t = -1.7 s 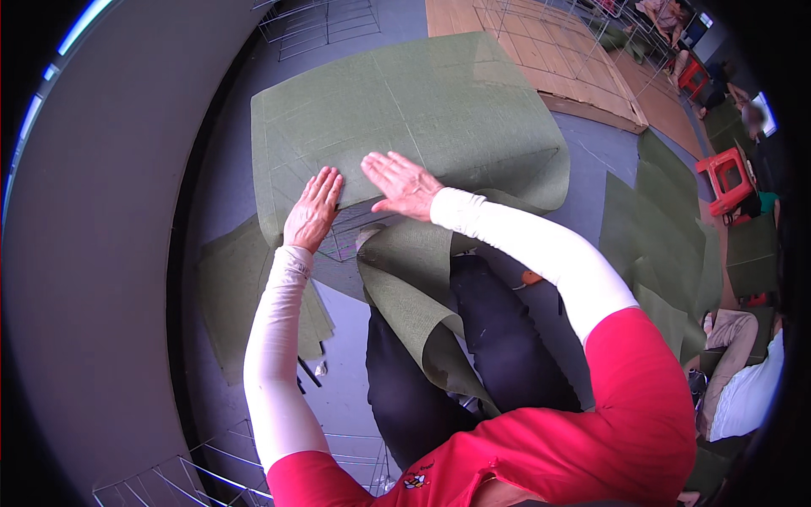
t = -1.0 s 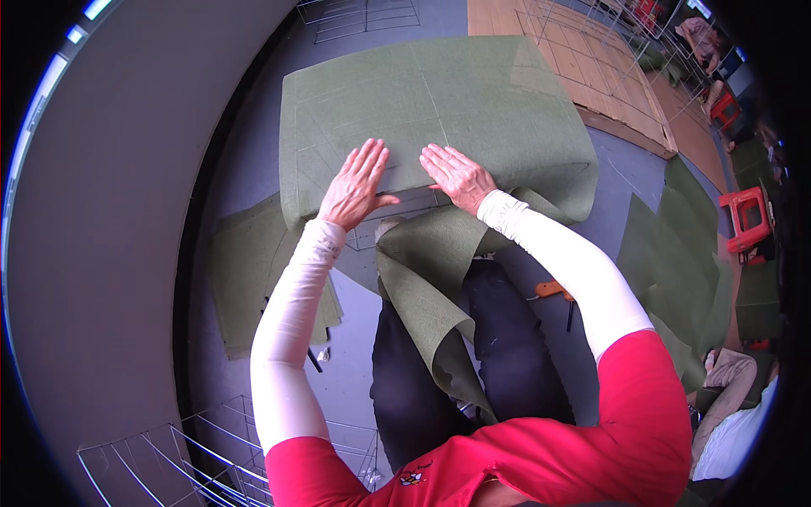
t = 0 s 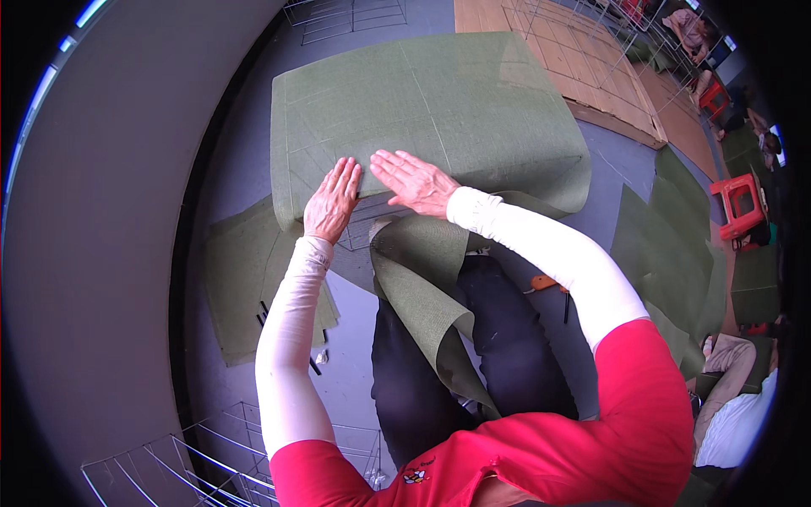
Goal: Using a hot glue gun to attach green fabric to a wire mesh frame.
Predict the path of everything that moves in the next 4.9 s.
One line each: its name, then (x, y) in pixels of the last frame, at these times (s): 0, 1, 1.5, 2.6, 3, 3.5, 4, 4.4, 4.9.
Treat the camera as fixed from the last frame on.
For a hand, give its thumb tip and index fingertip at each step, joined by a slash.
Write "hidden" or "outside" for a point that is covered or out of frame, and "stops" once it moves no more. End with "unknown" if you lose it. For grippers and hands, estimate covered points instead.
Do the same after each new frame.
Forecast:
long green fabric sheet: (433, 124) (433, 124) (433, 124) (433, 124) (433, 124) (433, 124) (433, 124) (433, 124) (649, 305)
left hand: (355, 200)/(358, 165) (342, 187)/(348, 153) (421, 185)/(406, 130) (482, 251)/(500, 204) (483, 285)/(478, 232) (476, 282)/(459, 239) unknown
right hand: (394, 199)/(383, 161) (436, 176)/(430, 139) (438, 175)/(431, 135) (562, 250)/(577, 204) (557, 266)/(574, 218) (540, 261)/(553, 216) (508, 247)/(520, 205) (511, 270)/(526, 225) (620, 389)/(613, 373)

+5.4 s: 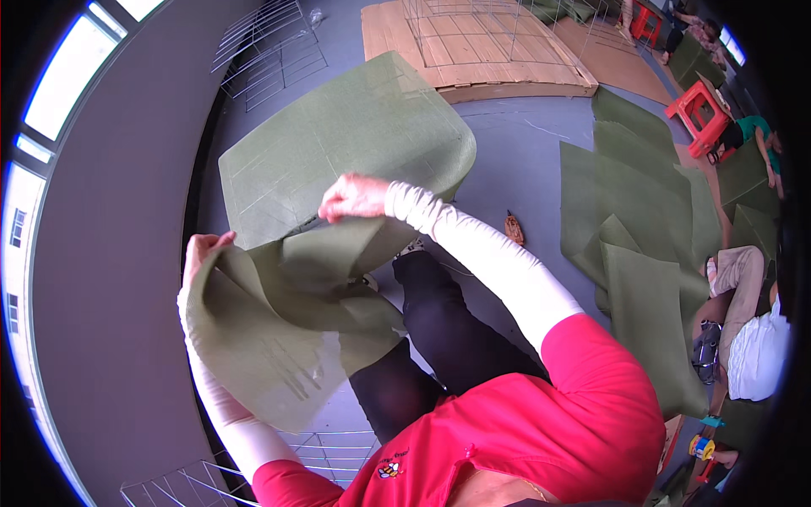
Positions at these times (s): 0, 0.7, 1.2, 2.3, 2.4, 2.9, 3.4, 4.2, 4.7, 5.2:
long green fabric sheet: (342, 228) (442, 148) (477, 124) (424, 212) (450, 161) (467, 130) (419, 143) (444, 144) (397, 147) (398, 150)
orange hot glue gun: (514, 229) (514, 229) (531, 197) (634, 263) (615, 220) (534, 171) (486, 171) (486, 175) (422, 173) (425, 175)
left hand: (225, 236)/(219, 249) (252, 158)/(242, 156) (497, 187)/(496, 184) (464, 258)/(479, 225) (477, 215)/(486, 187) (449, 151)/(450, 135) (433, 166)/(428, 147) (443, 167)/(441, 160) (394, 163)/(389, 157) (395, 166)/(390, 160)
right hand: (326, 209)/(333, 211) (525, 143)/(508, 150) (523, 195)/(530, 206) (623, 275)/(625, 253) (605, 238)/(605, 220) (537, 179)/(528, 173) (488, 178)/(482, 176) (488, 182)/(484, 180) (425, 178)/(422, 178) (428, 179)/(422, 181)

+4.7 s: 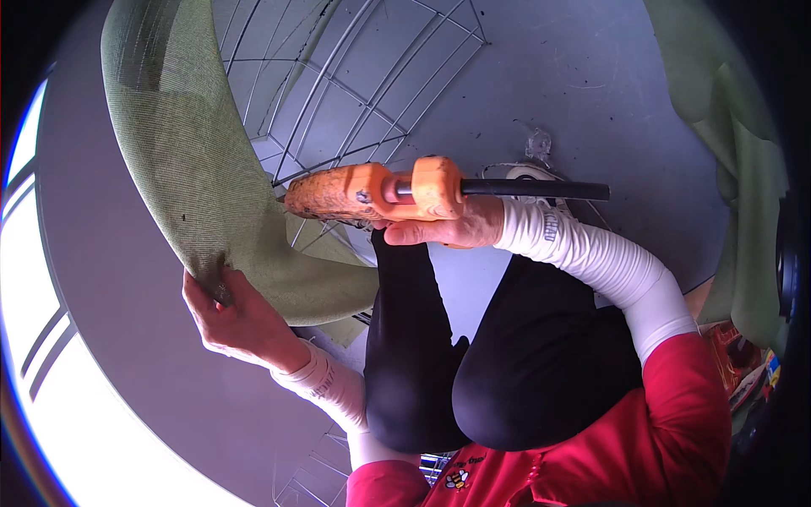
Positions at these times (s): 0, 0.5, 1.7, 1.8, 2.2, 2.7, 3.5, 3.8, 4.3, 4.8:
long green fabric sheet: (196, 165) (216, 160) (111, 268) (110, 271) (100, 299) (101, 314) (94, 324) stops
orange hot glue gun: (374, 194) (396, 183) (255, 265) (257, 263) (258, 283) (248, 298) (242, 308) (243, 321) (258, 318) (247, 333)
left hand: (220, 270)/(191, 262) (237, 267)/(205, 258) (150, 339)/(121, 326) (149, 340)/(121, 327) (142, 360)/(115, 348) (142, 369)/(117, 357) (141, 380)/(115, 369) (142, 382)/(116, 369) (142, 388)/(117, 376) (145, 389)/(120, 376)
right hand: (390, 242)/(387, 204) (409, 225)/(395, 207) (271, 311)/(275, 288) (273, 312)/(278, 289) (285, 339)/(259, 318) (265, 349)/(274, 325) (261, 360)/(267, 335) (259, 369)/(263, 344) (277, 369)/(279, 345) (263, 382)/(277, 363)

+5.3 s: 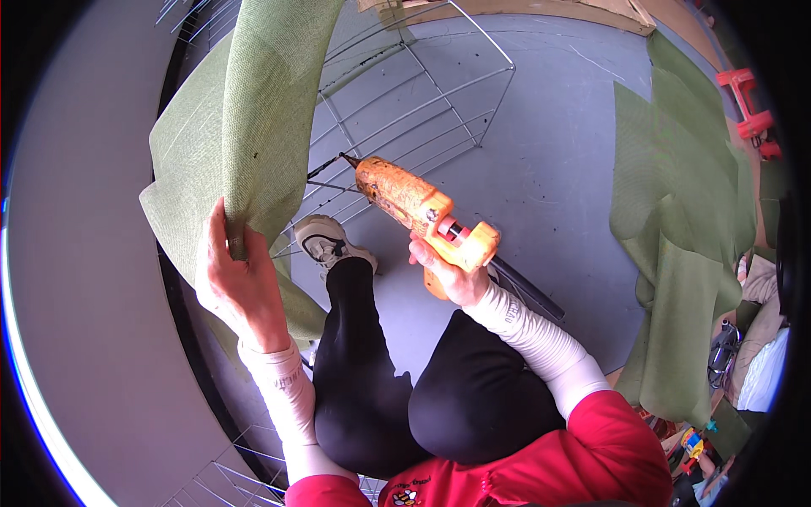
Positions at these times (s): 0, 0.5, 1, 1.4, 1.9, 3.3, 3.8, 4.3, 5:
long green fabric sheet: (248, 139) (258, 134) (263, 133) (268, 123) (280, 117) (290, 113) (300, 107) (305, 101) (314, 99)
orange hot glue gun: (423, 213) (431, 213) (447, 209) (462, 201) (473, 200) (488, 200) (495, 199) (504, 199) (516, 200)
left hand: (240, 230)/(217, 201) (248, 231)/(223, 199) (252, 232)/(227, 201) (253, 227)/(229, 194) (263, 223)/(238, 190) (273, 229)/(248, 194) (279, 224)/(255, 186) (285, 227)/(258, 186) (291, 227)/(266, 186)
right hand: (411, 251)/(415, 238) (419, 251)/(426, 247) (433, 259)/(427, 234) (442, 253)/(439, 226) (452, 245)/(451, 229) (465, 249)/(466, 226) (472, 249)/(474, 223) (481, 251)/(483, 225) (497, 242)/(496, 228)

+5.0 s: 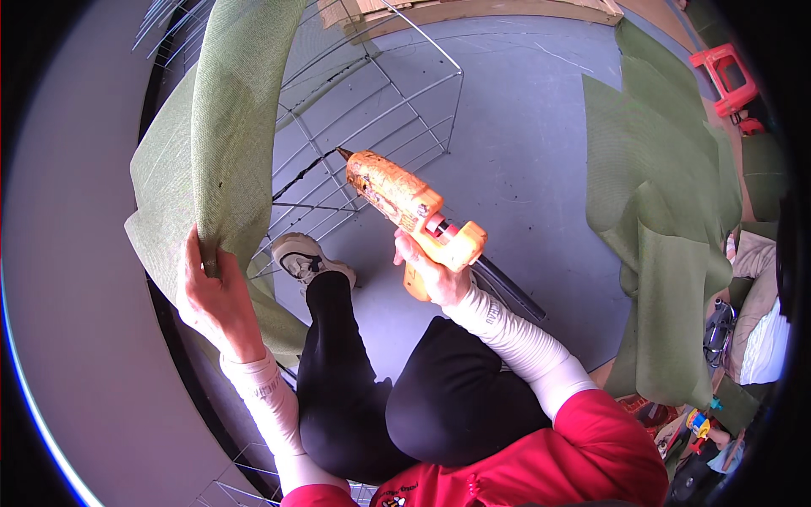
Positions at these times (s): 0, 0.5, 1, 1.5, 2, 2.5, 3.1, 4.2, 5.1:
long green fabric sheet: (221, 155) (226, 149) (228, 147) (230, 148) (230, 150) (231, 146) (239, 140) (241, 138) (246, 135)
orange hot glue gun: (411, 209) (422, 201) (427, 197) (419, 204) (432, 202) (439, 196) (456, 189) (481, 177) (492, 175)
left hand: (215, 253)/(194, 225) (219, 251)/(198, 222) (220, 250)/(198, 221) (220, 251)/(199, 222) (221, 253)/(200, 224) (223, 251)/(200, 222) (229, 248)/(204, 218) stops
right hand: (395, 250)/(393, 237) (408, 237)/(406, 234) (413, 232)/(413, 233) (403, 246)/(398, 231) (415, 237)/(414, 237) (424, 233)/(420, 231) (441, 221)/(439, 221) (464, 210)/(463, 206) (478, 205)/(470, 207)

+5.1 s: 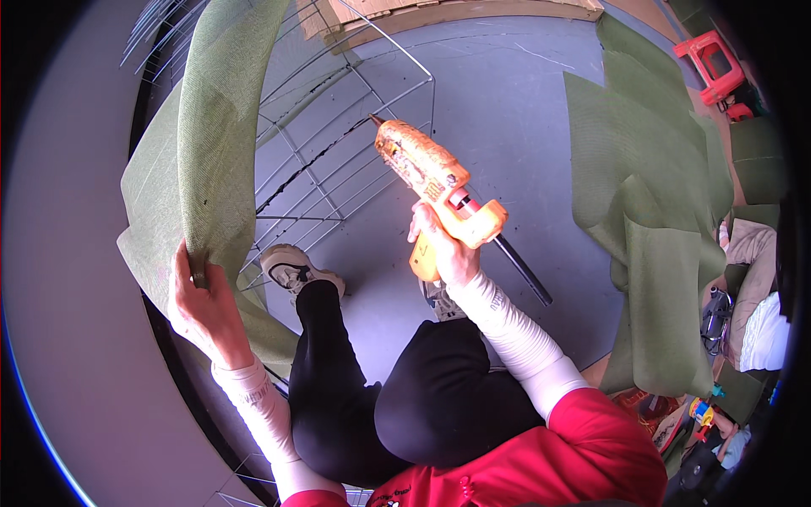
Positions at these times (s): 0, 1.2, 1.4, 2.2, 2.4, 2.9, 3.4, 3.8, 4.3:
long green fabric sheet: (208, 164) (223, 151) stops
orange hot glue gun: (433, 183) (467, 166) (471, 163) (513, 151) (511, 145) (508, 145) (507, 147) (488, 155) (497, 154)
left hand: (202, 266)/(182, 240) (215, 260)/(195, 232) (213, 261)/(193, 233) (219, 265)/(198, 235) stops
right hand: (420, 212)/(415, 215) (450, 197)/(450, 191) (454, 191)/(453, 188) (491, 173)/(489, 174) (493, 169)/(490, 168) (494, 166)/(485, 173) (488, 174)/(486, 175) (472, 179)/(470, 179) (485, 175)/(478, 181)

